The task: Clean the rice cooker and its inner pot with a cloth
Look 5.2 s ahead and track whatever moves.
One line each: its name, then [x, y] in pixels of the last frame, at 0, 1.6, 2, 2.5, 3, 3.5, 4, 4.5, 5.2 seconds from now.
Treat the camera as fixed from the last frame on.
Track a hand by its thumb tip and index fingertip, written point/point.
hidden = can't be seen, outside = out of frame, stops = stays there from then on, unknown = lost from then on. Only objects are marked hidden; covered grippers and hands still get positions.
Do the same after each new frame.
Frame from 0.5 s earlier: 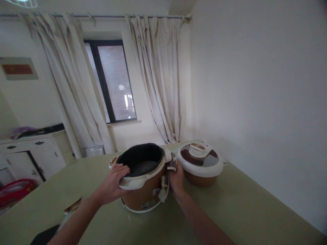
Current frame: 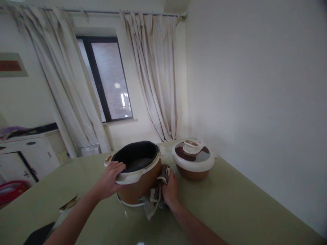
grey cleaning cloth: hidden [153, 192] [145, 192] [143, 194] [153, 192] [162, 190] [130, 196] [132, 200] [171, 190]
open rice cooker body: [138, 173] [134, 171] [136, 170] [124, 171] [137, 176] [138, 176] [140, 173] [139, 174] [139, 176]
left hand: [127, 180]/[127, 174] [149, 167]/[143, 157] [128, 181]/[125, 170] [133, 172]/[126, 170] [152, 175]/[146, 172] [134, 166]/[133, 171] [124, 162]/[128, 172] [126, 163]/[128, 174] [128, 165]/[125, 177]

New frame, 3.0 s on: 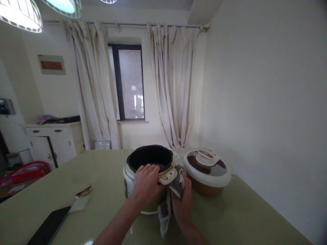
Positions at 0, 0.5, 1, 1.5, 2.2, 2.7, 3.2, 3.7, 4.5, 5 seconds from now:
grey cleaning cloth: [162, 197] [172, 197] [142, 197] [144, 200] [181, 200] [160, 201] [125, 183] [164, 180] [162, 162] [161, 156]
left hand: [164, 180]/[158, 175] [148, 167]/[146, 172] [139, 161]/[141, 172] [141, 163]/[141, 174] [143, 165]/[138, 176] [127, 161]/[131, 154] unknown

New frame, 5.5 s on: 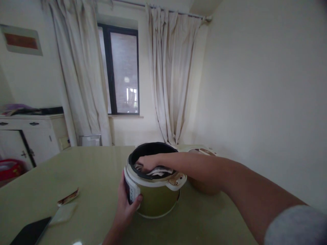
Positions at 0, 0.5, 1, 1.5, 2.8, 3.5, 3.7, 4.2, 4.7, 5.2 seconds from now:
grey cleaning cloth: [153, 170] [163, 167] [143, 160] [139, 180] hidden [118, 187] [126, 199] [134, 172] [152, 177] [143, 174]
open rice cooker body: [153, 180] [153, 180] [153, 180] [152, 179] [158, 185] [155, 181] [155, 180] [158, 182] stops
right hand: [141, 173]/[137, 170] [162, 168]/[157, 165] [141, 159]/[134, 156] [144, 183]/[130, 170] [133, 180]/[133, 158] [153, 192]/[157, 179] [153, 192]/[156, 178] [152, 192]/[155, 177] [167, 192]/[165, 173] [165, 192]/[165, 176]

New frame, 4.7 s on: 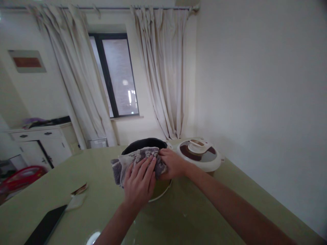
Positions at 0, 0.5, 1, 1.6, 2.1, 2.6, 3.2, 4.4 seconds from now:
grey cleaning cloth: [139, 165] [135, 164] [131, 167] [131, 171] [125, 145] [143, 142] [118, 159] [129, 172]
open rice cooker body: [147, 170] [147, 170] [147, 170] [136, 174] [144, 171] [145, 172] [142, 174] [151, 170]
left hand: [152, 172]/[156, 158] [141, 154]/[138, 160] [138, 159]/[135, 160] [143, 167]/[137, 168] [120, 131]/[124, 142] [155, 140]/[150, 137] [129, 145]/[123, 149] [123, 177]/[123, 167]
right hand: [157, 179]/[155, 163] [155, 179]/[156, 166] [156, 179]/[152, 166] [144, 184]/[149, 168] [142, 185]/[155, 169] [143, 186]/[155, 172] [142, 182]/[155, 170] [150, 180]/[155, 166]

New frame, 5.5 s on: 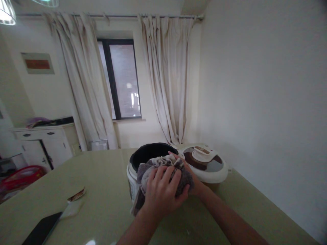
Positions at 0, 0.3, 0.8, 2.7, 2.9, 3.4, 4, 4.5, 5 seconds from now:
grey cleaning cloth: [161, 177] [137, 179] [124, 190] [124, 178] [135, 166] [147, 169] [136, 176] [148, 147] [164, 156]
left hand: [184, 183]/[180, 172] [147, 190]/[146, 180] [119, 176]/[125, 178] [121, 171]/[127, 166] [129, 159]/[132, 156] [155, 164]/[152, 169] [164, 171]/[156, 172] [163, 150]/[165, 151] [176, 151]/[175, 148]
right hand: [170, 172]/[168, 154] [167, 184]/[166, 154] [162, 188]/[161, 171] [164, 185]/[164, 174] [164, 185]/[164, 174] [165, 185]/[165, 174] [164, 185]/[166, 168] [163, 186]/[168, 171] [163, 186]/[168, 172]

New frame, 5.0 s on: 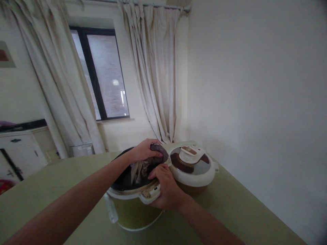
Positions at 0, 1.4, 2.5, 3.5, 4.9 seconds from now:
grey cleaning cloth: [147, 161] [115, 165] [121, 179] [129, 180] [144, 169]
left hand: [160, 154]/[160, 150] [134, 172]/[139, 171] [127, 181]/[136, 179] [140, 182]/[144, 181] [151, 153]/[154, 148]
right hand: [143, 199]/[150, 181] [138, 204]/[142, 183] [139, 202]/[143, 183] [142, 199]/[143, 183] [143, 199]/[144, 183]

